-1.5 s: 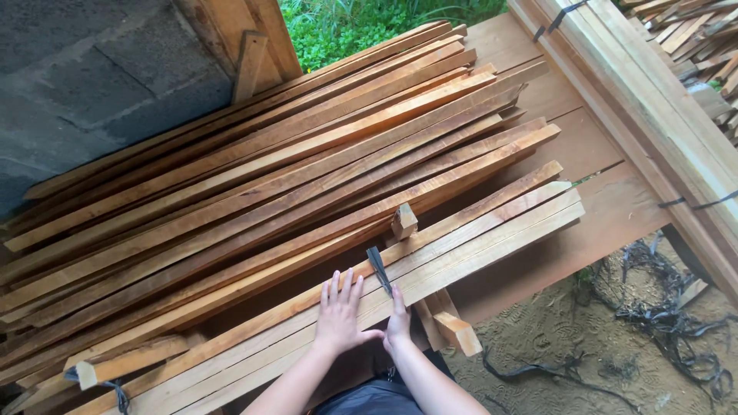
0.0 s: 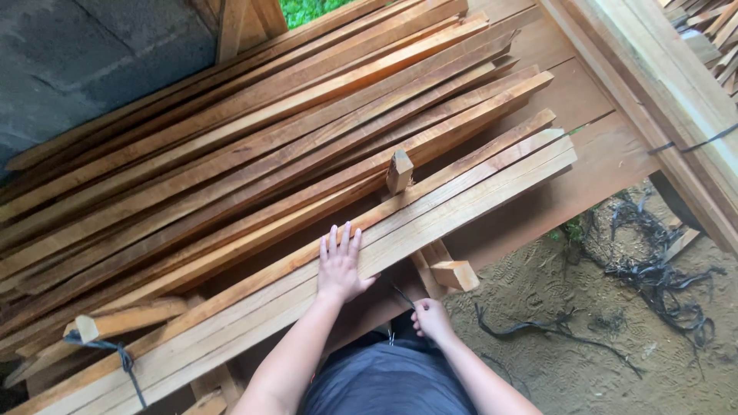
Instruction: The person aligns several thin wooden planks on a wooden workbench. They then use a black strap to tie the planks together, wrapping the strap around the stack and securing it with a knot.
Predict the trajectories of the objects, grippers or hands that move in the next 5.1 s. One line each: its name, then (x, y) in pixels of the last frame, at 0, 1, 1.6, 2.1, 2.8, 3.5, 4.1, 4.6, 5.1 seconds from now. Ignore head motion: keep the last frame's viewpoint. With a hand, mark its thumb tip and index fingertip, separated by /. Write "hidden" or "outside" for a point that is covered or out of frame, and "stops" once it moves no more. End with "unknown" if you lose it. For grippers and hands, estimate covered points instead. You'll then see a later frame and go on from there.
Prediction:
black strap: (402, 296) hidden (354, 191) (357, 196) (376, 216) (355, 196) (363, 203) stops
left hand: (374, 280)/(358, 232) (360, 218)/(349, 231) (358, 190)/(362, 204) (366, 199)/(370, 207) (357, 206)/(366, 213) (361, 201)/(362, 211) (363, 188)/(366, 192) (369, 199)/(371, 206) (360, 195)/(366, 202)
right hand: (418, 305)/(413, 307) (396, 243)/(378, 243) (394, 267)/(384, 272) (391, 265)/(391, 276) (384, 226)/(375, 223) (361, 213)/(358, 213) (365, 211)/(360, 213) (370, 207)/(365, 215) (365, 199)/(361, 205)

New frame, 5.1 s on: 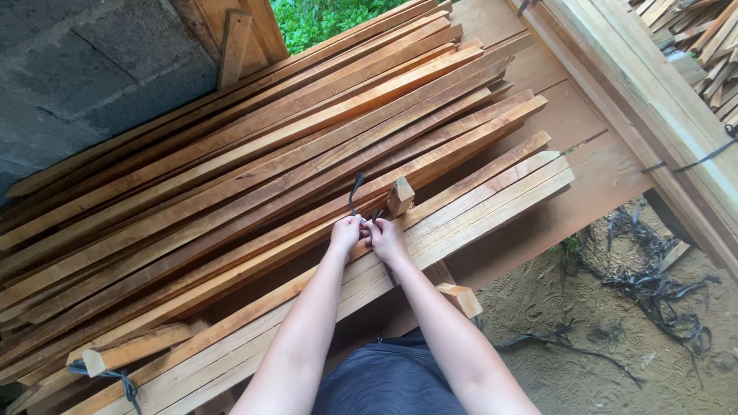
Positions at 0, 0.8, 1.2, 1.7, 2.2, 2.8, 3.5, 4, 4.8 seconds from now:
black strap: (366, 224) (366, 225) (365, 228) (365, 233) (358, 234) (363, 235) (363, 233) (366, 237) (370, 239)
right hand: (368, 223)/(364, 229) (369, 237)/(376, 222) (379, 232)/(375, 230) (369, 242)/(365, 235) (367, 238)/(359, 228) (370, 251)/(370, 249) (372, 244)/(373, 243) (375, 245)/(374, 246) (379, 249)/(380, 252)

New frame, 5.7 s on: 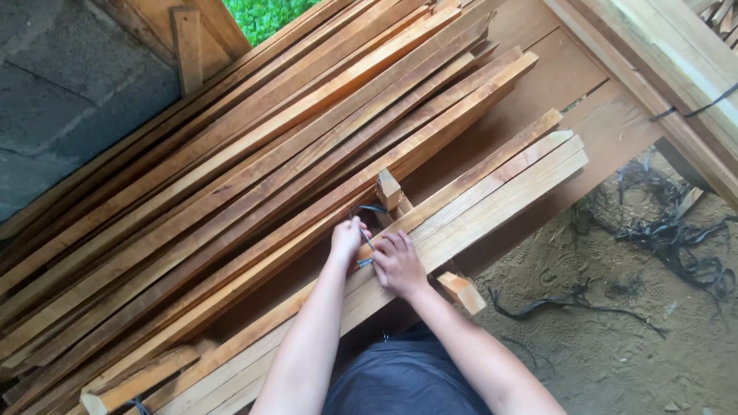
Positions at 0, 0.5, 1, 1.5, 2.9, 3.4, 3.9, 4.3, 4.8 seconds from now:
left hand: (358, 217)/(367, 229) (373, 222)/(373, 240) (357, 221)/(366, 232) (358, 223)/(366, 232) (362, 221)/(373, 228) (362, 219)/(373, 226) (358, 223)/(364, 229) (367, 222)/(372, 229) (362, 242)/(367, 237)
right hand: (371, 260)/(375, 258) (375, 256)/(375, 253) (373, 256)/(372, 253) (373, 258)/(376, 259) (375, 258)/(377, 258) (377, 245)/(374, 251) (365, 231)/(372, 229) (368, 238)/(366, 240) (371, 241)/(367, 245)

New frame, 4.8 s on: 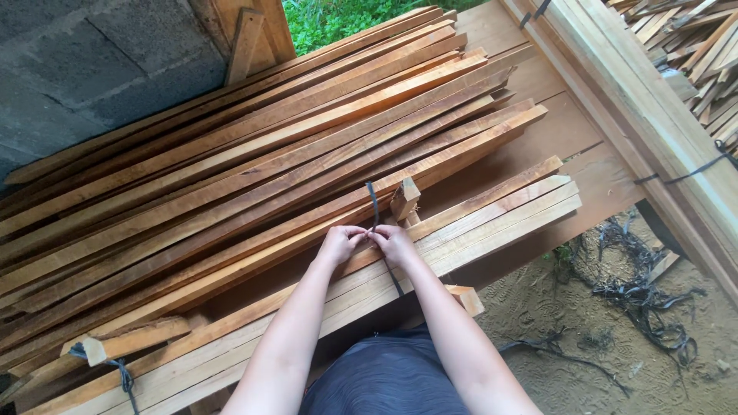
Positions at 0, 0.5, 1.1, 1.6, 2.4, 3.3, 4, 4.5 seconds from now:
left hand: (362, 237)/(368, 234) (373, 241)/(372, 229) (375, 238)/(373, 234) (375, 235)/(372, 233) (376, 230)/(372, 233) (375, 222)/(371, 224) (371, 218)/(367, 220) (367, 226)/(363, 223)
right hand: (372, 236)/(368, 239) (376, 227)/(372, 231) (375, 237)/(372, 228) (377, 236)/(376, 234) (373, 237)/(372, 248) (379, 238)/(382, 244) (375, 256)/(383, 262) (366, 226)/(370, 229)

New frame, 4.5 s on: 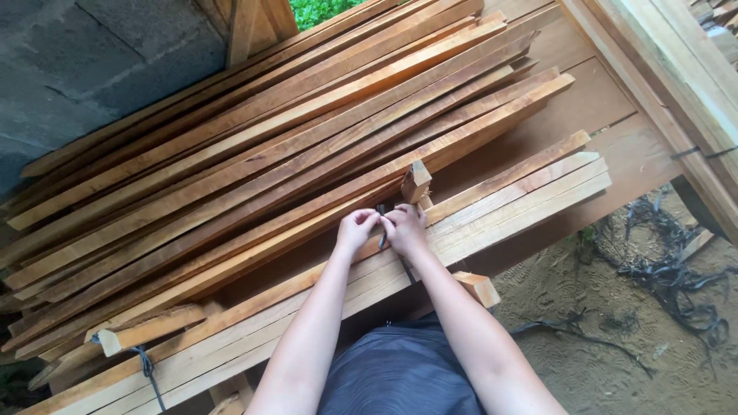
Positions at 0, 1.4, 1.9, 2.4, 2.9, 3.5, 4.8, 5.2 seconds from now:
bundle of thin wooden planks: (329, 290) (329, 306) (326, 309) (321, 319) (290, 324) (278, 330) (299, 355) (308, 356)
black strap: (384, 233) (397, 228) (397, 228) (397, 228) (397, 228) (399, 237) (434, 287) (432, 295)
left hand: (380, 218)/(377, 215) (354, 321)/(336, 278) (344, 327)/(338, 280) (345, 328)/(336, 283) (307, 349)/(302, 305) (306, 342)/(305, 312) (311, 366)/(289, 332) (315, 373)/(296, 336)
right hand: (380, 218)/(384, 221) (382, 281)/(402, 235) (408, 301)/(395, 247) (391, 309)/(393, 251) (307, 280)/(333, 273) (292, 294)/(320, 277) (345, 354)/(333, 308) (345, 359)/(333, 319)

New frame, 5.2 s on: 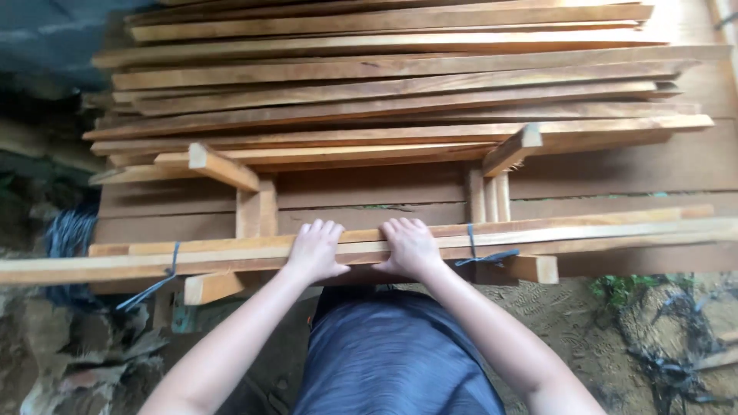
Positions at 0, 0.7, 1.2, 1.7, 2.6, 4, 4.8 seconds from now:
bundle of thin wooden planks: (352, 247) (395, 238) (408, 231) (394, 235) (334, 242) (275, 251) (338, 249)
black strap: (475, 255) (487, 247) (483, 238) (488, 250) (483, 244) hidden (490, 239)
left hand: (342, 270)/(340, 232) (544, 224)/(515, 230) (531, 217)/(512, 221) (512, 215)/(511, 209) (322, 258)/(325, 225) (149, 271)/(181, 256) (313, 255)/(333, 267)
right hand: (378, 268)/(382, 229) (504, 238)/(485, 247) (506, 220)/(484, 233) (489, 226)/(503, 247) (342, 263)/(346, 225) (150, 250)/(193, 250) (349, 217)/(365, 222)

